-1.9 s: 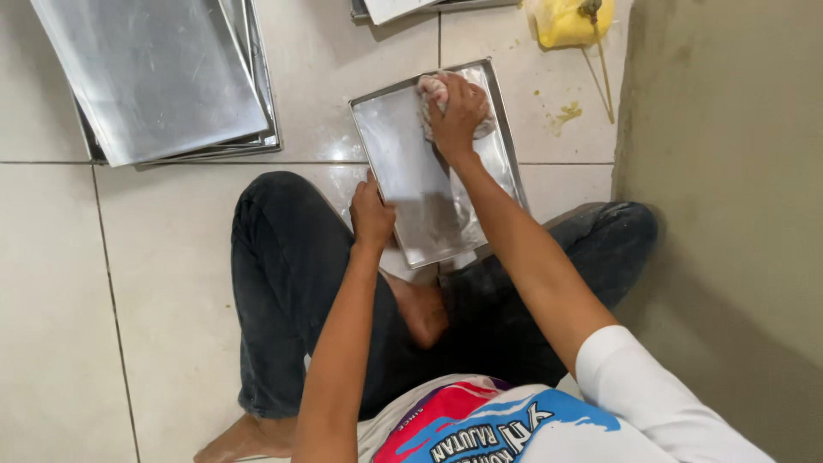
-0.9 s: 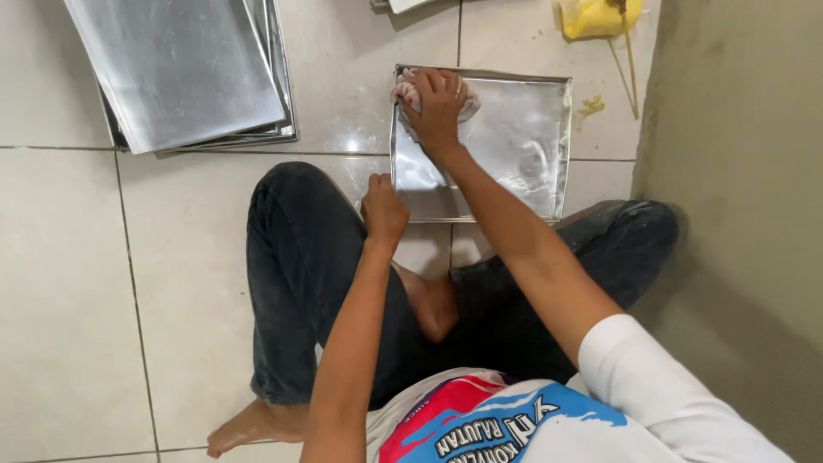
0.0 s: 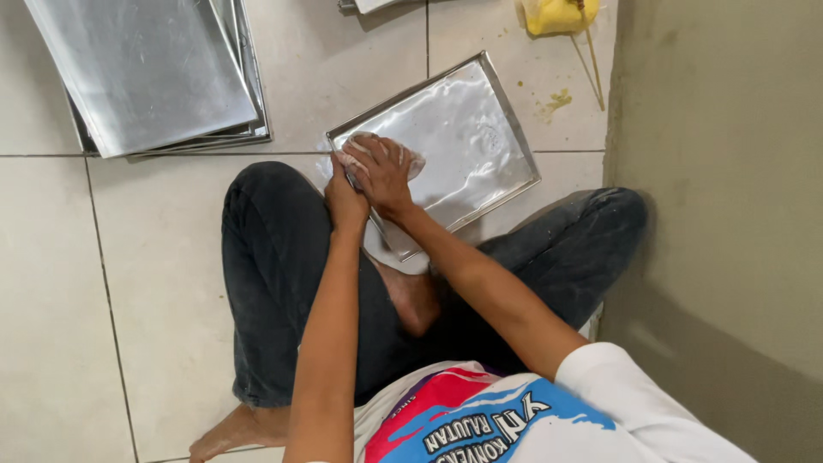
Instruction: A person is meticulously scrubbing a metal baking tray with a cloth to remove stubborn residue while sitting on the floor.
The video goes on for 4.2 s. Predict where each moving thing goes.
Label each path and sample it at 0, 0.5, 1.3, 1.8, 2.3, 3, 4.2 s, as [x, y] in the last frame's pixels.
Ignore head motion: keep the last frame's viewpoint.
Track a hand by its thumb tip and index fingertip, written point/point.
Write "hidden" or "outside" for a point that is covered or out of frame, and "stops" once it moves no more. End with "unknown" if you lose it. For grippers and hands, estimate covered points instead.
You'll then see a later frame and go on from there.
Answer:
rectangular metal baking tray: [435, 154] [441, 165] [441, 165] [443, 163] [438, 165] [443, 173] [445, 172]
crumpled whitish cloth: [381, 159] [475, 127] [427, 190] [482, 118] [431, 168] [451, 181] [392, 144]
left hand: [361, 175]/[336, 151] [367, 190]/[343, 155] [367, 191]/[343, 156] [368, 195]/[344, 158] [364, 192]/[340, 158] [368, 193]/[349, 158] [355, 169]/[353, 144]
right hand: [352, 166]/[344, 147] [453, 119]/[460, 97] [398, 190]/[400, 171] [457, 119]/[458, 90] [403, 164]/[404, 146] [426, 178]/[430, 156] [365, 150]/[359, 136]

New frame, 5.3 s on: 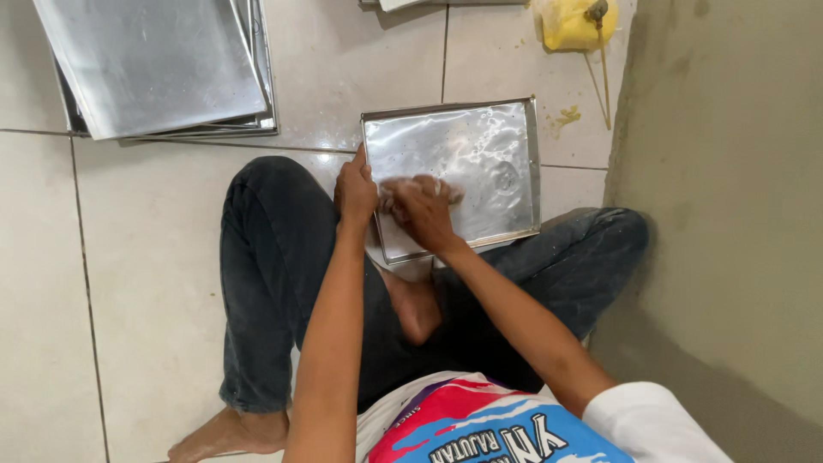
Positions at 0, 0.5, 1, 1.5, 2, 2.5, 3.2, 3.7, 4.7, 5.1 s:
rectangular metal baking tray: [453, 179] [452, 178] [451, 158] [450, 163] [446, 156] [450, 125] [450, 162] [455, 160] [457, 162] [450, 163]
crumpled whitish cloth: [418, 198] [415, 219] [512, 123] [442, 176] [406, 191] [481, 118] [422, 149] [490, 106] [434, 103] [426, 209]
left hand: [363, 166]/[362, 144] [362, 166]/[359, 140] [369, 179]/[360, 143] [369, 177]/[361, 147] [375, 187]/[341, 141] [357, 163]/[336, 124] [376, 190]/[376, 142] [387, 197]/[377, 149] [382, 179]/[382, 157] [379, 182]/[379, 159]
right hand: [393, 206]/[394, 193] [385, 224]/[389, 226] [495, 116]/[502, 104] [414, 175]/[420, 167] [384, 204]/[379, 190] [463, 125]/[452, 110] [392, 157]/[390, 144] [470, 111]/[467, 92] [409, 108]/[405, 88] [411, 235]/[396, 208]

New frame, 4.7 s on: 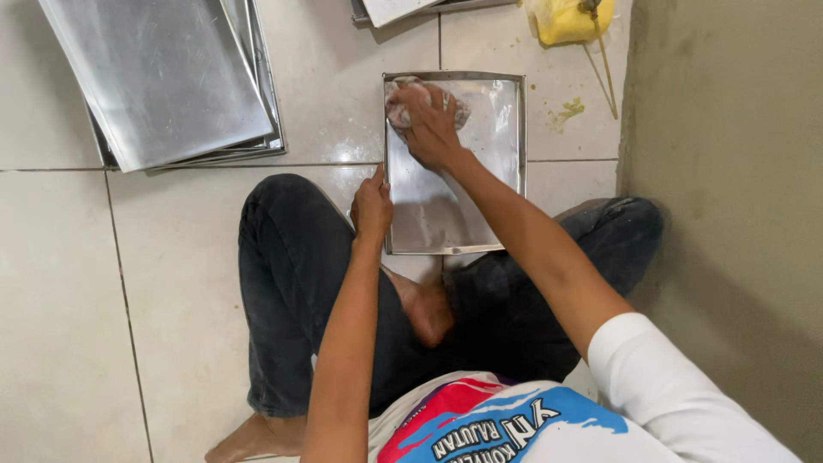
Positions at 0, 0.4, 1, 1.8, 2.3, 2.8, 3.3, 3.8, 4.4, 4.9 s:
rectangular metal baking tray: [455, 163] [449, 166] [449, 166] [446, 167] [449, 168] [438, 119] [458, 150] [460, 150] [467, 152] [459, 146]
crumpled whitish cloth: [424, 109] [427, 212] [433, 225] [439, 221] [468, 117] [440, 151] [418, 201] [460, 149] [470, 91] [442, 186]
left hand: [383, 186]/[382, 165] [381, 189]/[379, 167] [380, 188]/[377, 165] [379, 189]/[374, 163] [380, 186]/[377, 160] [377, 170]/[363, 148] [376, 181]/[374, 154] [373, 173]/[378, 149] [375, 175]/[380, 158] [373, 170]/[367, 151]
right hand: [400, 116]/[395, 97] [415, 238]/[397, 213] [413, 252]/[401, 230] [418, 251]/[409, 238] [437, 128]/[436, 102] [414, 168]/[409, 144] [401, 224]/[386, 198] [431, 155]/[432, 138] [441, 103]/[439, 72] [413, 201]/[412, 174]

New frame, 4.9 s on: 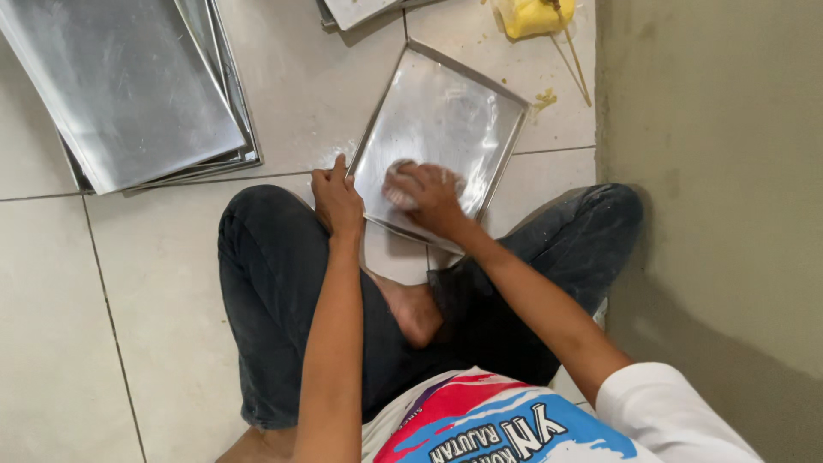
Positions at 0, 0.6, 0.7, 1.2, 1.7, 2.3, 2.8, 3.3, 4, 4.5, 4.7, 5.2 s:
rectangular metal baking tray: [435, 147] [422, 155] [422, 154] [416, 152] [419, 154] [420, 151] [427, 160] [423, 152] [424, 155] [425, 154] stops
crumpled whitish cloth: [420, 188] [390, 200] [412, 197] [389, 214] [486, 166] [463, 175] [394, 209] [430, 186] [418, 203] [483, 178] [418, 192] [490, 165]
left hand: [350, 176]/[343, 158] [341, 187]/[342, 191] [342, 185]/[342, 190] [339, 182]/[335, 185] [343, 184]/[339, 185] [351, 204]/[348, 202] [353, 200]/[352, 201] [353, 203]/[350, 202] [352, 204]/[348, 202] [355, 199]/[348, 194] [357, 202]/[347, 194] [358, 205]/[345, 186]
right hand: [392, 205]/[390, 178] [372, 221]/[357, 188] [386, 205]/[383, 181] [366, 234]/[357, 198] [467, 185]/[468, 145] [451, 198]/[442, 160] [382, 231]/[358, 206] [413, 189]/[408, 168] [402, 223]/[390, 204] [469, 203]/[457, 176] [400, 210]/[391, 190] [477, 185]/[466, 155]

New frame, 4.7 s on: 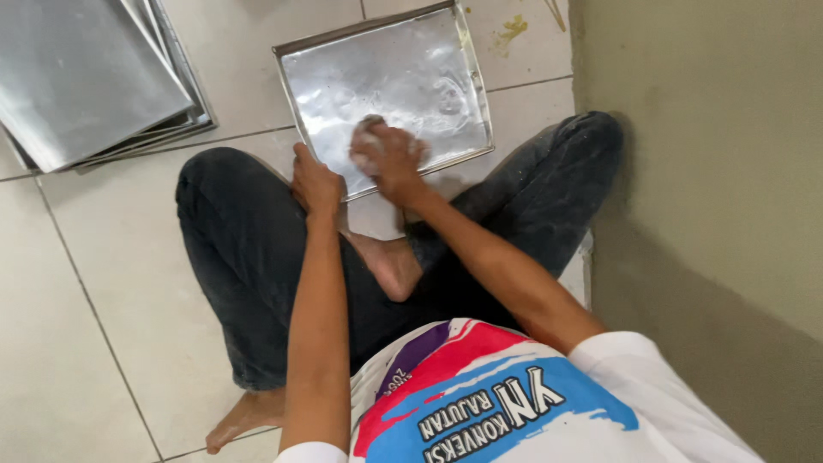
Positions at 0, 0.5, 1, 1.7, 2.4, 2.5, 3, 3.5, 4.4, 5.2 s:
rectangular metal baking tray: [386, 99] [390, 98] [399, 113] [391, 103] [381, 95] [403, 119] [395, 112] [397, 110] [391, 119] [386, 118]
crumpled whitish cloth: [386, 147] [457, 108] [372, 94] [415, 63] [330, 119] [333, 96] [355, 155] [354, 148] [363, 156] [361, 149]
left hand: [321, 163]/[309, 155] [325, 166]/[309, 148] [327, 173]/[316, 156] [338, 188]/[315, 166] [323, 171]/[317, 162] [328, 179]/[316, 158] [343, 173]/[305, 140] [336, 165]/[307, 137] [317, 165]/[259, 136] [328, 170]/[315, 140]
right hand: [370, 168]/[357, 148] [447, 132]/[429, 100] [352, 116]/[339, 95] [391, 76]/[391, 35] [326, 150]/[299, 109] [323, 124]/[296, 86] [353, 183]/[347, 174] [347, 167]/[338, 160] [367, 183]/[353, 171] [344, 171]/[327, 146]

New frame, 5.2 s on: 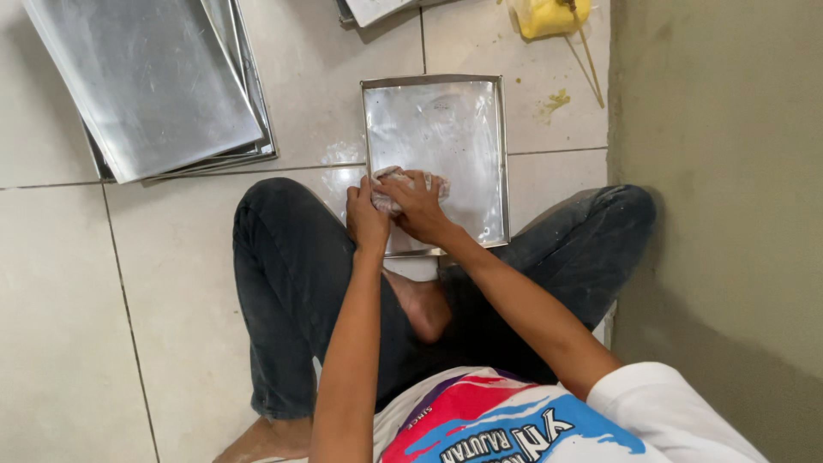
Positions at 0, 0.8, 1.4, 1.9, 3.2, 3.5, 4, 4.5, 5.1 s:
crumpled whitish cloth: [408, 190] [466, 112] [394, 110] [404, 171] [403, 146] [402, 142] [401, 136] [404, 187] [402, 175]
right hand: [389, 208]/[377, 184] [450, 127]/[447, 85] [389, 130]/[374, 117] [395, 190]/[390, 182] [380, 166]/[373, 135] [380, 154]/[371, 131] [382, 154]/[373, 126] [379, 201]/[373, 180] [379, 191]/[372, 167]

